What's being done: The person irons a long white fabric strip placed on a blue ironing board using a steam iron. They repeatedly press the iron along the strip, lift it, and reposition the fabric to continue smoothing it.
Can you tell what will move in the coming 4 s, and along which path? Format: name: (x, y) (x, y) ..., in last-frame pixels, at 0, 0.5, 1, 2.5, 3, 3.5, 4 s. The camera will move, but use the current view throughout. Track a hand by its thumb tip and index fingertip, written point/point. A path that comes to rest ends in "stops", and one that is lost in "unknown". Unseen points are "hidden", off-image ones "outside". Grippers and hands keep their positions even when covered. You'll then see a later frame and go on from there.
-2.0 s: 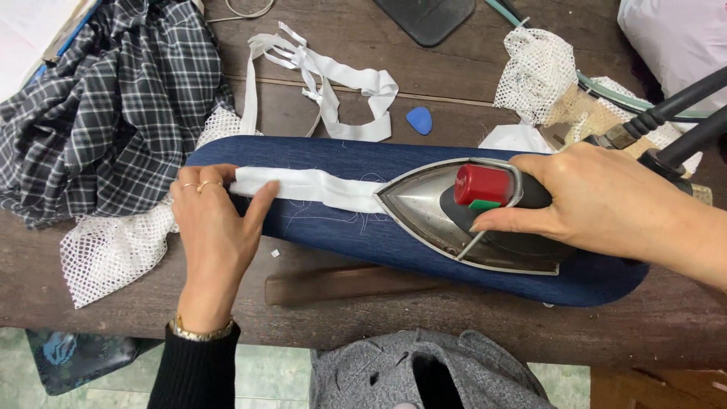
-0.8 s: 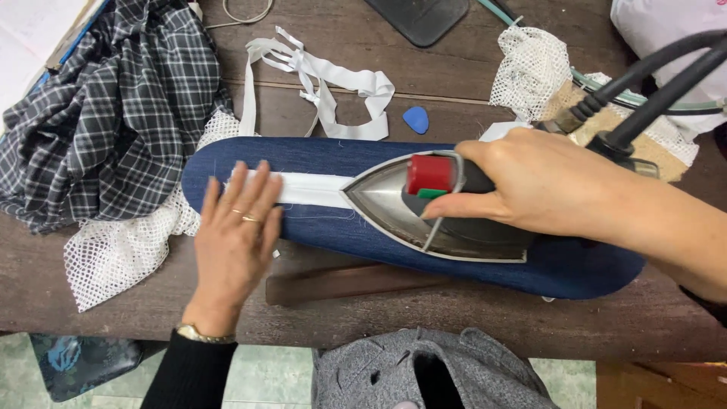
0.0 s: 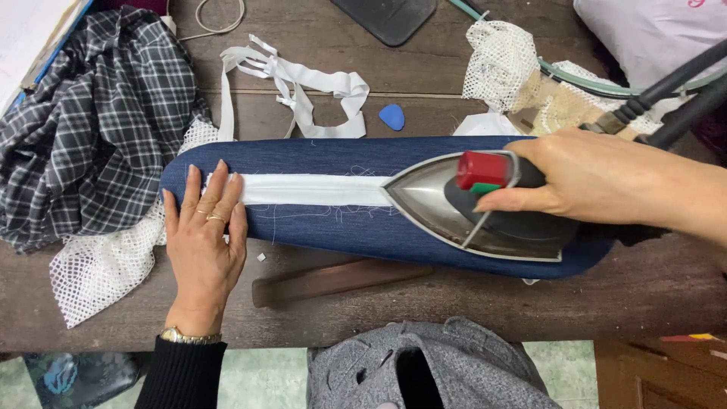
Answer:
steam iron with red knob: (494, 207) (561, 222) (637, 236) (397, 10) stops
long brown wooden block: (341, 281) (344, 284) (339, 319) (420, 186) (467, 178) (442, 283) (353, 297)
folded white fabric strip: (335, 190) (387, 191) (387, 191) (387, 191) (387, 191) (387, 191) (427, 192)
left hand: (240, 205)/(240, 176) (353, 305)/(353, 268) (326, 345)/(333, 291) (408, 224)/(423, 165) (460, 208)/(464, 159) (416, 310)/(444, 253) (351, 313)/(350, 277)
right hand: (480, 206)/(514, 190) (560, 221)/(576, 206) (658, 228)/(651, 209) outside (672, 133)/(649, 135) (633, 172)/(603, 164) (627, 202)/(618, 201)

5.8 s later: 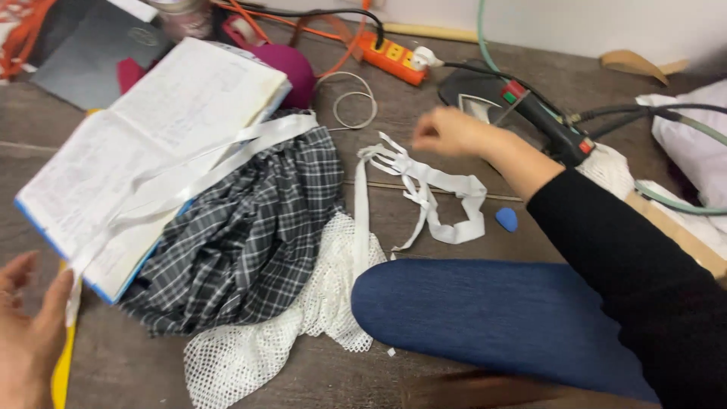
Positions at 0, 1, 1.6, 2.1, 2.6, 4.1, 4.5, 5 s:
steam iron with red knob: (534, 123) (534, 123) (534, 123) (534, 123) (534, 123) (568, 151) outside outside
long flat white fabric strip: (463, 195) (478, 237) (622, 336) (643, 311) (560, 324) (496, 313) (483, 302) (483, 302)
left hand: (83, 269)/(57, 251) (477, 306)/(465, 251) (616, 329)/(627, 310) (625, 359)/(598, 363) (502, 336)/(477, 349) (423, 294)/(403, 298) stops
right hand: (413, 146)/(416, 145) (513, 250)/(515, 242) (705, 372)/(681, 361) outside (723, 320)/(720, 315) (573, 122)/(589, 137) outside outside

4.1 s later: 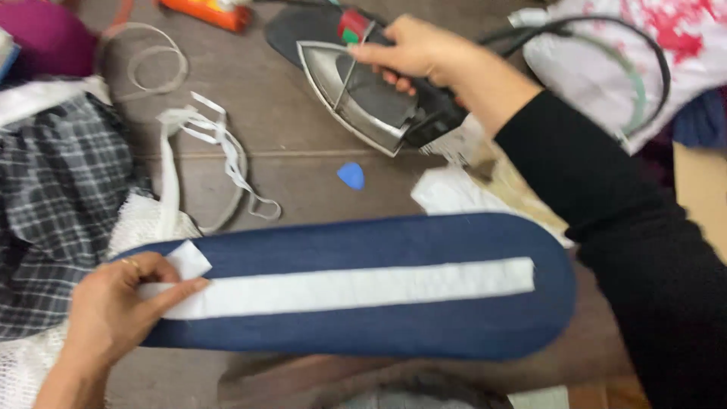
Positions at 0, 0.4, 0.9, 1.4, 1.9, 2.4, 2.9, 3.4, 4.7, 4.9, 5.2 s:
steam iron with red knob: (375, 91) (525, 212) (553, 309) (425, 310) (446, 309) (548, 307) (606, 332) (653, 341) (345, 78) (352, 83) (352, 83)
long brown wooden block: (324, 373) (324, 373) (324, 373) (324, 373) (324, 373) (324, 373) (320, 378) outside (434, 298) (437, 301) outside
long flat white fabric strip: (318, 291) (307, 282) (303, 284) (265, 279) (272, 279) (291, 280) (290, 291) stops
left hand: (201, 286)/(174, 293) (191, 276)/(166, 290) (189, 280)/(159, 297) (181, 272)/(155, 289) (178, 271)/(151, 291) (177, 276)/(149, 291) (319, 397)/(323, 368) outside/(348, 389) (429, 295)/(440, 274) (418, 319)/(440, 285) outside/(393, 387)
right hand: (350, 53)/(380, 70) (551, 186)/(596, 218) (562, 328)/(567, 300) (388, 359)/(444, 311) (418, 351)/(470, 305) (548, 320)/(586, 319) (620, 311)/(684, 342) (684, 292)/outside (358, 73)/(364, 55) (422, 154)/(411, 149) (459, 226)/(446, 219)

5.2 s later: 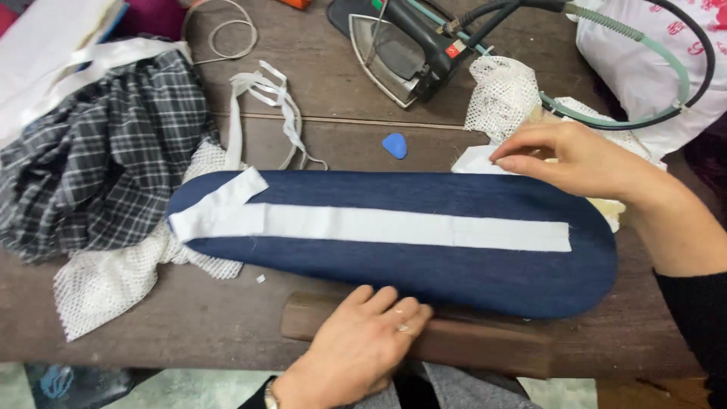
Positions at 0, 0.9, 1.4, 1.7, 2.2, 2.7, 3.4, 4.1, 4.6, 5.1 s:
steam iron with red knob: (403, 51) (403, 51) (403, 51) (403, 51) (403, 51) (403, 51) (404, 46) (535, 117) (614, 274) (522, 256)
long brown wooden block: (415, 335) (326, 306) stops
long flat white fabric strip: (352, 225) (314, 215) (399, 221) (392, 209) (341, 204) (356, 216) (364, 237) (355, 223) (360, 215) (343, 215)
left hand: (391, 357)/(425, 306) (312, 295)/(298, 287) (377, 237)/(380, 209) (354, 244)/(344, 242) (200, 210)/(197, 211) (252, 213)/(235, 219) (257, 216)/(240, 221) (254, 213)/(235, 222) (253, 215)/(238, 223) (248, 206)/(229, 217)
right hand: (501, 165)/(488, 164) (286, 175)/(290, 165) (524, 177)/(534, 163) (602, 164)/(611, 156) (565, 221)/(567, 218) (599, 228)/(578, 227) (391, 20)/(412, 11) (540, 71)/(596, 102) (622, 258)/(621, 259) (489, 244)/(555, 252)

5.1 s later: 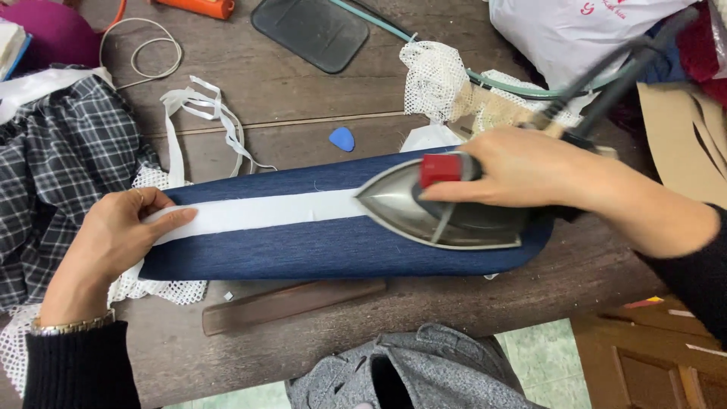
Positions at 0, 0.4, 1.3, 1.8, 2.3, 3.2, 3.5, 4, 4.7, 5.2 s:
steam iron with red knob: (457, 204) (398, 212) (598, 201) (424, 51) (309, 37) (335, 47) stops
long brown wooden block: (295, 304) (295, 304) (295, 304) (295, 304) (295, 304) (307, 303) (369, 291) (398, 232) (333, 309) (337, 306)
long flat white fabric strip: (295, 208) (260, 211) (314, 204) (325, 213) (326, 220) (312, 199) (312, 199) (312, 199) (312, 199) (329, 195)
left hand: (192, 213)/(174, 228) (193, 213)/(171, 230) (193, 212)/(175, 221) (195, 214)/(178, 214) (194, 219)/(178, 219) (289, 330)/(289, 290) (331, 320)/(335, 265) (375, 259)/(374, 216) (315, 332)/(313, 294) (305, 202)/(306, 196)
right hand: (425, 199)/(484, 195) (349, 209)/(416, 188) (608, 130)/(641, 178) (402, 23)/(436, 30) (290, 24)/(313, 26) (528, 142)/(516, 142) (546, 132)/(533, 138) (564, 161)/(550, 169) (495, 167)/(487, 172) (439, 171)/(433, 179)

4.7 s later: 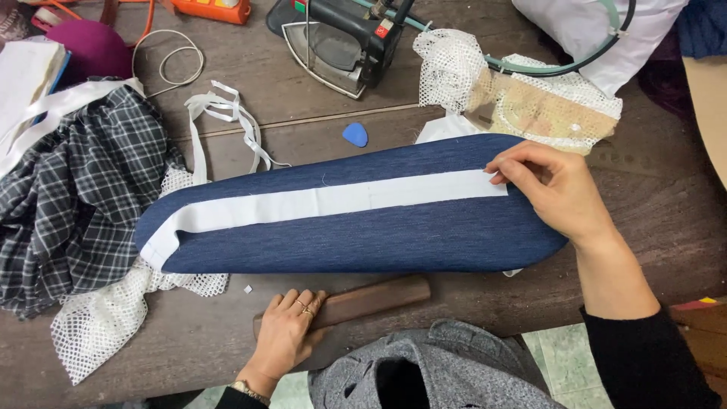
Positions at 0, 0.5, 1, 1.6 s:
long flat white fabric strip: (318, 201) (336, 195) stops
left hand: (327, 329)/(324, 292) (307, 203)/(307, 197) (304, 198)/(305, 188) (311, 210)/(308, 210)
right hand: (501, 162)/(493, 168) (437, 169)/(432, 177) (434, 176)/(428, 184) (385, 193)/(373, 185)

